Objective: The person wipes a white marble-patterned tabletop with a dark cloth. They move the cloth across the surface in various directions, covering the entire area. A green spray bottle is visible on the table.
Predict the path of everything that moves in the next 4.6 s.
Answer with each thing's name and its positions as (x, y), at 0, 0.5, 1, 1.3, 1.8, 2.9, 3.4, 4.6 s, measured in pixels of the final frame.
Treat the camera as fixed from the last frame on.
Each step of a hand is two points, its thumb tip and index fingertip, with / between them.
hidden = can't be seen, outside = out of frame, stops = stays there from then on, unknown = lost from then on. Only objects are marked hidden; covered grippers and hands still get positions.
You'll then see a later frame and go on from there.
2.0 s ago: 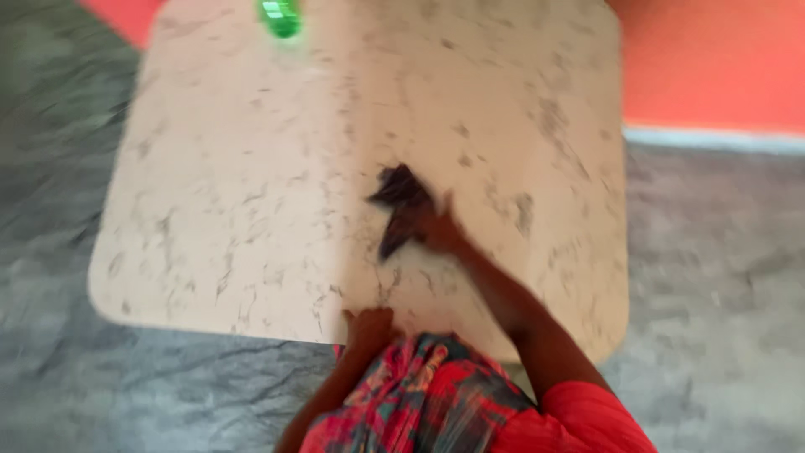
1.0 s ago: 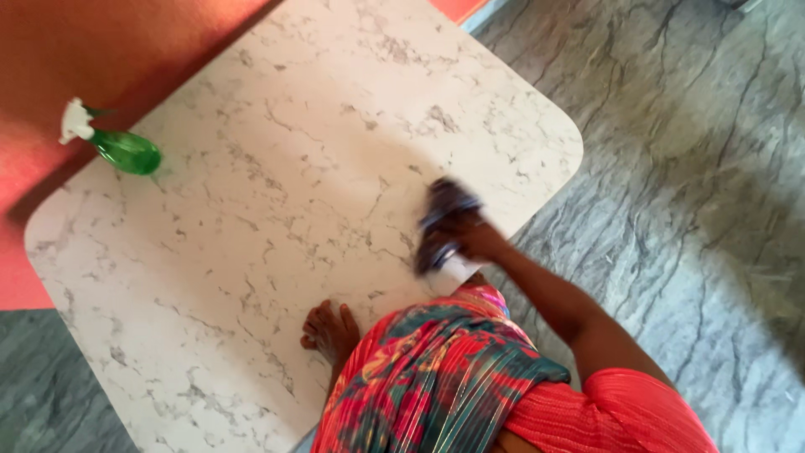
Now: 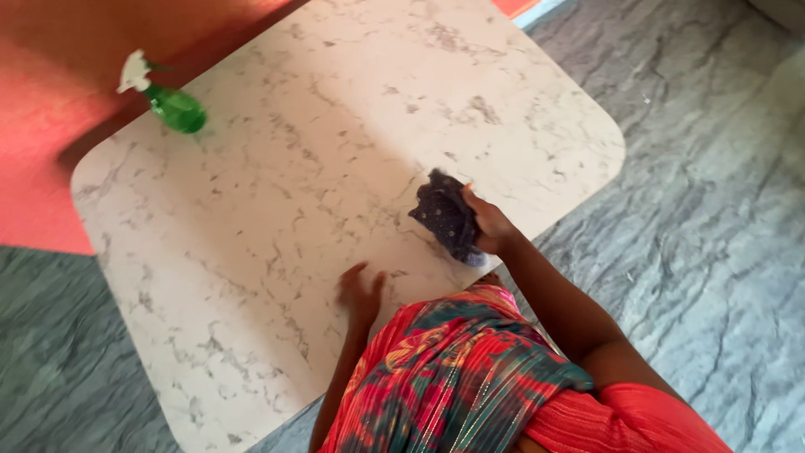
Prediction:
dark dotted cloth: (448, 215) (427, 258) (430, 211) (440, 229) (441, 213) (373, 219) (411, 142) (453, 180)
left hand: (383, 271)/(364, 258) (407, 251)/(404, 248) (414, 253)/(402, 237) (419, 273)/(413, 257) (396, 265)/(389, 250) (386, 258)/(371, 245) (387, 258)/(375, 244) (372, 258)/(367, 246)
right hand: (468, 183)/(437, 196) (442, 237)/(433, 242) (446, 235)/(443, 226) (454, 250)/(456, 254) (425, 264)/(424, 223) (389, 260)/(370, 239) (428, 163)/(406, 150) (474, 219)/(457, 197)

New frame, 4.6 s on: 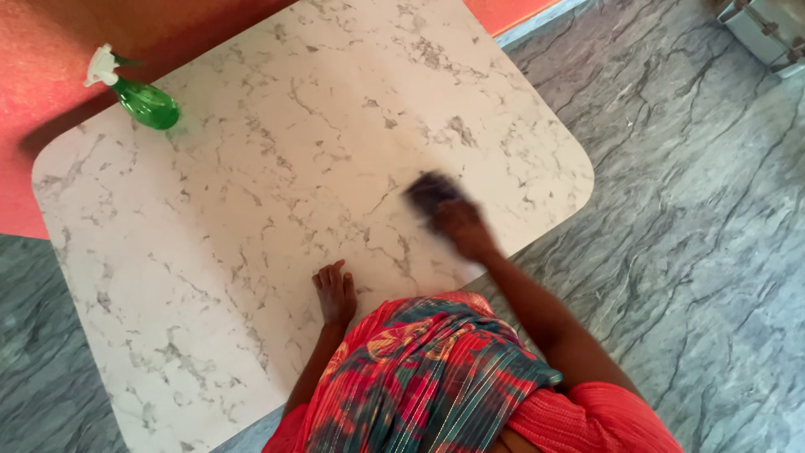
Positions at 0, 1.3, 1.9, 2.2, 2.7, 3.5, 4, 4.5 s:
dark dotted cloth: (435, 199) (286, 315) (395, 118) (419, 165) (305, 286) (303, 316) (435, 255) (206, 331)
left hand: (347, 274)/(343, 262) (311, 352)/(279, 354) (311, 346)/(278, 347) (314, 342)/(278, 343) (296, 373)/(271, 366) (231, 389)/(220, 381) (216, 362)/(195, 359) (214, 369)/(188, 366)
right hand: (453, 240)/(437, 216) (331, 338)/(307, 342) (392, 151)/(388, 133) (417, 207)/(408, 188) (325, 330)/(304, 320) (346, 348)/(323, 340) (399, 265)/(402, 243) (242, 365)/(213, 365)

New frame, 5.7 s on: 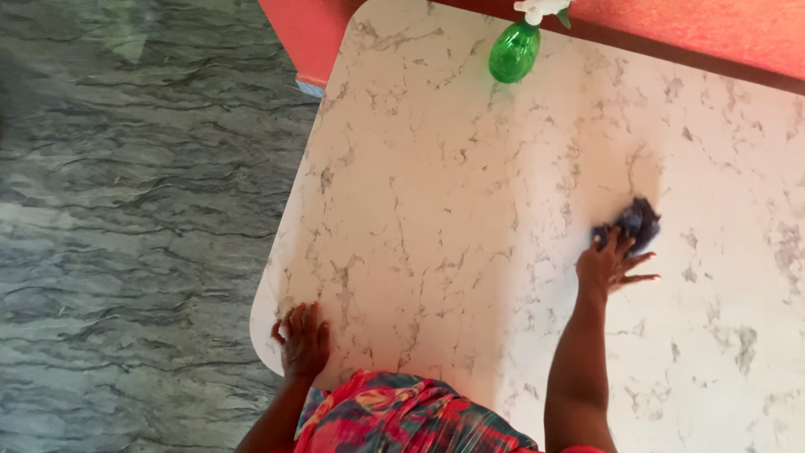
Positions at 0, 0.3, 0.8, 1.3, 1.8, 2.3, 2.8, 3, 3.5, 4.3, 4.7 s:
dark dotted cloth: (630, 225) (575, 272) (359, 263) (326, 332) (565, 430) (393, 247) (402, 203) (486, 227) (466, 314) outside (369, 369)
left hand: (325, 325)/(312, 305) (334, 341)/(316, 314) (278, 314)/(279, 294) (278, 338)/(280, 316) (308, 351)/(310, 333) (317, 345)/(312, 321) (319, 341)/(313, 317) (323, 336)/(318, 311) (324, 341)/(321, 315) (303, 346)/(304, 324) (308, 415)/(318, 409)
right hand: (597, 236)/(615, 223) (529, 270)/(539, 252) (325, 309)/(321, 286) (324, 395)/(317, 369) (522, 409)/(545, 399) (357, 284)/(359, 260) (401, 245)/(394, 221) (470, 268)/(470, 240) (435, 339)/(432, 320) (460, 442)/(470, 420) (345, 410)/(350, 379)

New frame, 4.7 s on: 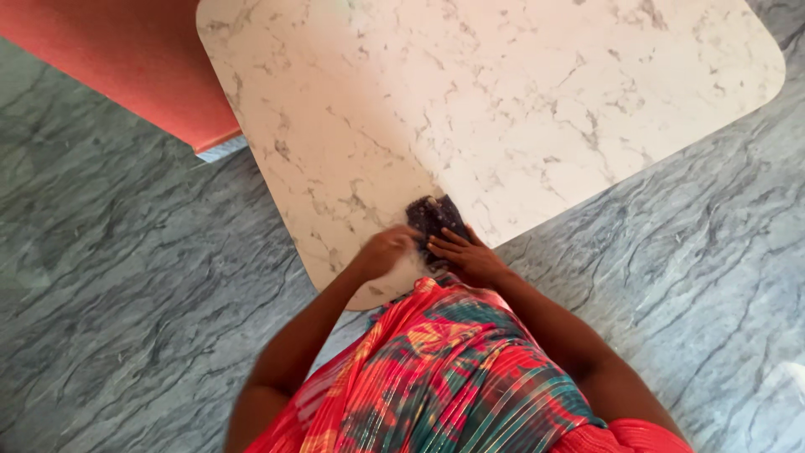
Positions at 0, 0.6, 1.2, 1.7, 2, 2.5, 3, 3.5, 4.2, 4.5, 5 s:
dark dotted cloth: (436, 226) (652, 110) (498, 81) (536, 59) (696, 40) (478, 171) (511, 96) (548, 79) (369, 222) (334, 191) (378, 235)
left hand: (418, 243)/(422, 242) (784, 310)/outside (780, 178)/(769, 179) (488, 199)/(468, 189) (453, 222)/(432, 213) (454, 222)/(433, 213) (462, 220)/(441, 210) (447, 236)/(429, 222) (349, 239)/(331, 233) (362, 239)/(344, 231) (355, 246)/(339, 240)
right hand: (445, 270)/(429, 243) (678, 96)/(685, 102) (483, 131)/(473, 121) (543, 100)/(534, 81) (628, 72)/(630, 49) (501, 214)/(472, 192) (520, 128)/(515, 99) (536, 107)/(540, 77) (398, 251)/(369, 255) (350, 213)/(324, 197) (399, 278)/(383, 274)

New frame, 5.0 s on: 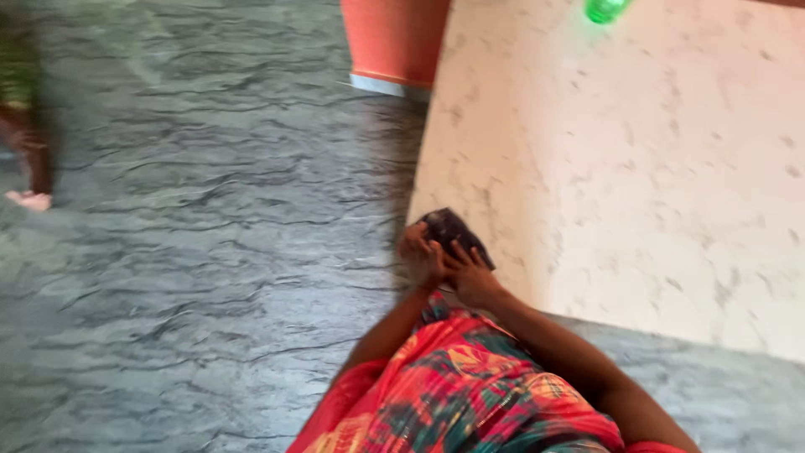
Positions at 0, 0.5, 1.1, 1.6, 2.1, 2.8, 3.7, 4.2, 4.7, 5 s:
dark dotted cloth: (454, 238) (542, 276) (605, 273) (658, 294) outside outside outside outside outside outside
left hand: (434, 239)/(423, 224) (430, 247)/(415, 230) (529, 279)/(534, 263) (656, 313)/(662, 291) (680, 284)/(683, 270) (682, 282)/(683, 268) (690, 276)/(685, 264) (804, 277)/(803, 250) (804, 289)/(776, 246) outside/(778, 244)
right hand: (451, 287)/(437, 274) (551, 327)/(540, 295) (581, 309)/(583, 287) (646, 334)/(649, 309) (801, 315)/outside outside outside outside outside outside

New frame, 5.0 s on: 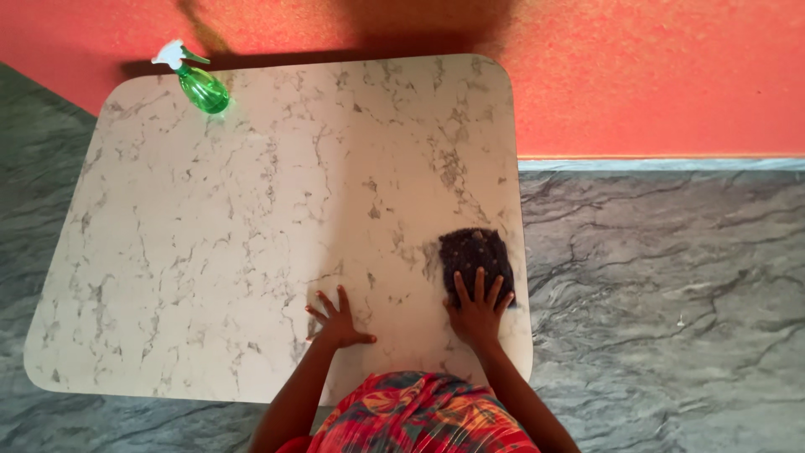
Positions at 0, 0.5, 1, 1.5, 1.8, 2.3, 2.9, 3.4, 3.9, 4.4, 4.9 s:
dark dotted cloth: (475, 264) (487, 209) (489, 128) (424, 82) (303, 123) (391, 64) (361, 240) (375, 239) (246, 285) (262, 324) (233, 270)
left hand: (375, 337)/(338, 286) (381, 342)/(339, 284) (385, 336)/(337, 283) (380, 321)/(343, 276) (375, 323)/(341, 276) (381, 326)/(341, 279) (370, 328)/(325, 270) (341, 336)/(318, 290) (209, 313)/(206, 303) (252, 302)/(252, 284) (239, 316)/(236, 293)
right hand: (447, 301)/(458, 272) (465, 220)/(468, 196) (469, 120)/(475, 100) (363, 96)/(364, 73) (291, 165)/(280, 136) (384, 90)/(376, 65) (388, 276)/(357, 267) (395, 278)/(378, 244) (259, 318)/(236, 315) (321, 343)/(320, 318) (324, 341)/(324, 318)

